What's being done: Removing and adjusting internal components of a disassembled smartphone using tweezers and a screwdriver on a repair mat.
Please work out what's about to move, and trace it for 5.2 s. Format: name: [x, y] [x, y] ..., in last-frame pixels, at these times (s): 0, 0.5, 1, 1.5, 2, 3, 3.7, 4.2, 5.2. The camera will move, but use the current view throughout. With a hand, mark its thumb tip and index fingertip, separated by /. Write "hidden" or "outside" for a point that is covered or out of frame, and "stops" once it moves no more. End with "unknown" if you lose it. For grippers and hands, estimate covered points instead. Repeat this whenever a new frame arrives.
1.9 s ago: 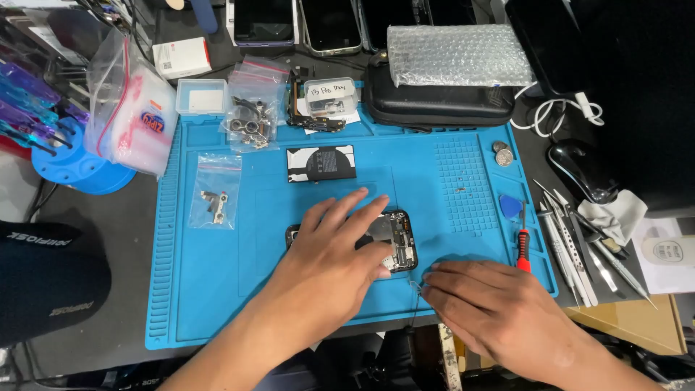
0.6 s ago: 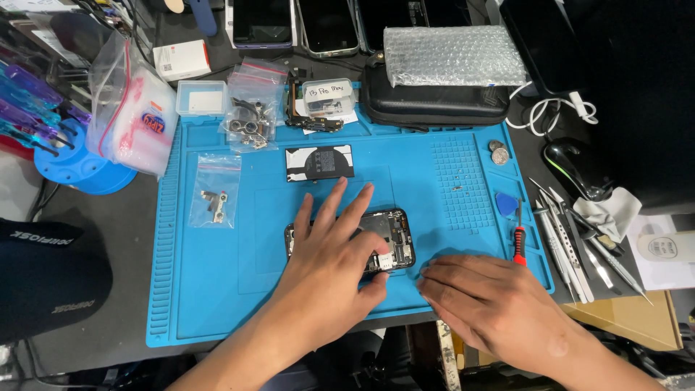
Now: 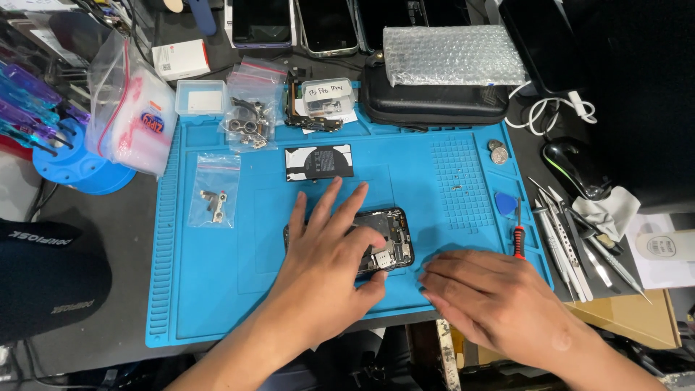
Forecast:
black tweezers with white tips: [574, 235] [574, 235] [574, 235] [574, 235] [574, 235] [582, 236] [615, 174] [408, 248] [400, 246]
small SIM card tray: [421, 282] [410, 281] [398, 280] [388, 278] [383, 274] stops
left hand: [383, 274]/[375, 254] [377, 275]/[379, 253] [377, 273]/[381, 257] [376, 274]/[380, 261] [376, 273]/[380, 257] [357, 275]/[367, 235] [344, 283]/[359, 222] [339, 283]/[356, 246] [358, 279]/[362, 247]
right hand: [428, 298]/[424, 284] [438, 283]/[434, 265] [405, 292]/[400, 282] [397, 284]/[393, 274] [402, 283]/[394, 265] [584, 246]/[583, 242] [621, 196]/[627, 173] [440, 254]/[414, 237] [428, 254]/[408, 233]

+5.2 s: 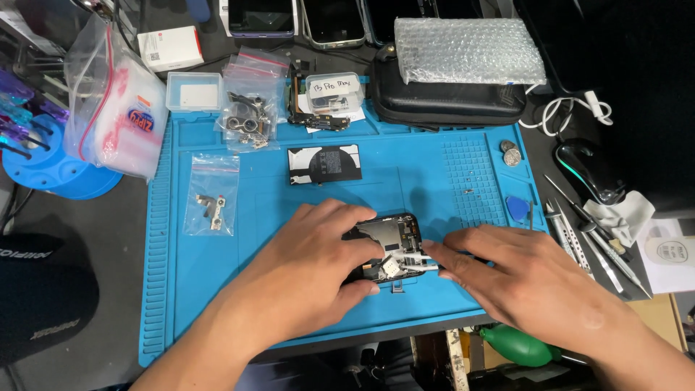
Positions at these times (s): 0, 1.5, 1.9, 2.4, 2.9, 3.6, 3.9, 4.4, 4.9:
black tweezers with white tips: [421, 262] [437, 259] [509, 244] [631, 261] [612, 272] stops
slim silver precision screwdriver: [604, 267] [604, 267] [613, 269] [626, 271] [640, 273] [567, 242] [417, 277] [414, 279] [415, 283]
left hand: [372, 292]/[375, 258] [371, 289]/[397, 256] [370, 294]/[391, 253] [360, 291]/[375, 231] [356, 290]/[372, 224] [348, 291]/[380, 251] [347, 281]/[394, 273] stops
right hand: [448, 268]/[428, 246] [459, 281]/[446, 251] [541, 273]/[527, 231] [632, 282]/[660, 207] [605, 256]/[617, 237] [562, 269]/[642, 167] [430, 294]/[431, 273] [425, 295]/[428, 274] [426, 307]/[431, 283]

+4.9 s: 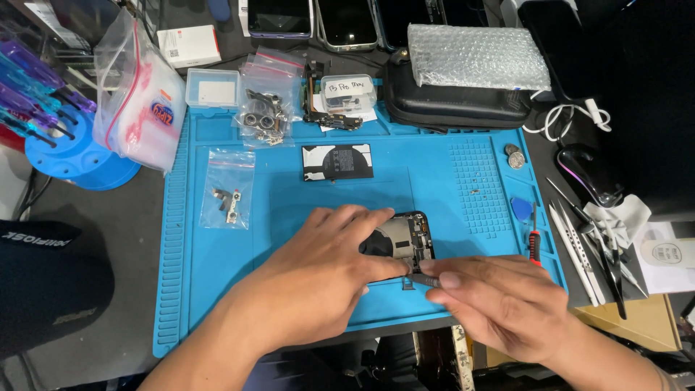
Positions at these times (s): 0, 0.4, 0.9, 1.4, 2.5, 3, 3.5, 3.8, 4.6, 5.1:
slim silver precision screwdriver: [428, 280] [432, 280] [432, 277] [609, 216] [590, 268] stops
slim silver precision screwdriver: [630, 277] [630, 277] [630, 277] hidden [655, 261] [531, 267] [438, 276] [437, 276] [434, 281] [427, 282]
left hand: [359, 280]/[403, 273] [357, 276]/[405, 273] [357, 278]/[404, 273] [360, 282]/[407, 262] [362, 284]/[409, 256] [358, 284]/[405, 258] [362, 280]/[410, 272] [359, 279]/[411, 273] [325, 297]/[355, 202] [324, 298]/[354, 201]
right hand: [439, 303]/[446, 280] [435, 298]/[451, 276] [430, 293]/[449, 271] [599, 251]/[641, 180] [668, 260]/[645, 243] [506, 294]/[597, 232] [437, 296]/[459, 266] [434, 294]/[453, 267] [431, 295]/[451, 276] [434, 301]/[440, 279]

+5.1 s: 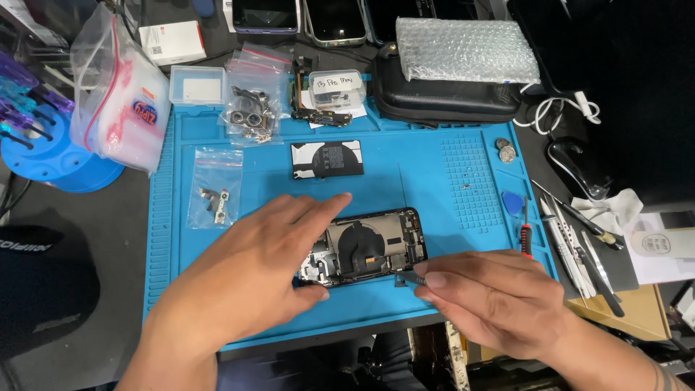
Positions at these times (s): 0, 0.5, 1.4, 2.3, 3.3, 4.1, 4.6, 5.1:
slim silver precision screwdriver: [580, 260] [580, 260] [580, 260] hidden [565, 240] [428, 271] [431, 274] [423, 278]
slim silver precision screwdriver: [418, 279] [413, 275] [435, 244] [516, 222] hidden [609, 254] stops
right hand: [425, 297]/[431, 276] [423, 291]/[426, 266] [438, 260]/[443, 224] [496, 240]/[531, 186] [561, 249]/[568, 244] [433, 286]/[444, 266] [430, 288]/[446, 267] [431, 291]/[433, 272]

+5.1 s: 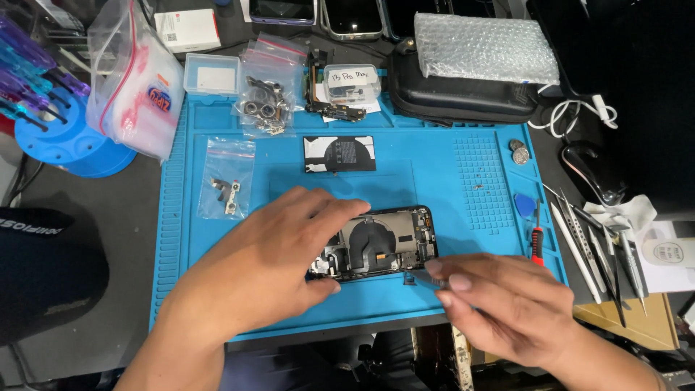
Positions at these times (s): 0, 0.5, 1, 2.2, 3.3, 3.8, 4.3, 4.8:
slim silver precision screwdriver: [437, 282] [439, 281] [442, 278] [458, 279] [550, 249] [532, 232] [623, 279] [623, 279]
right hand: [446, 297]/[451, 278] [452, 295]/[448, 275] [451, 295]/[451, 275] [462, 295]/[477, 275] [532, 255]/[512, 222] [513, 242]/[492, 192] [591, 255]/[586, 185] [628, 253]/[628, 247]

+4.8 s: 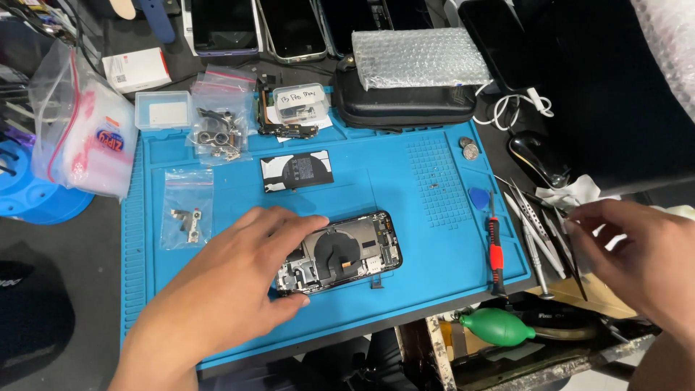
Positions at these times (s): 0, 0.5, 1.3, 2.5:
black tweezers with white tips: [571, 257] [566, 221] [396, 258] [387, 266]
right hand: [574, 227]/[573, 221] [570, 230]/[574, 229] [433, 269]/[404, 247] [423, 278]/[403, 258]

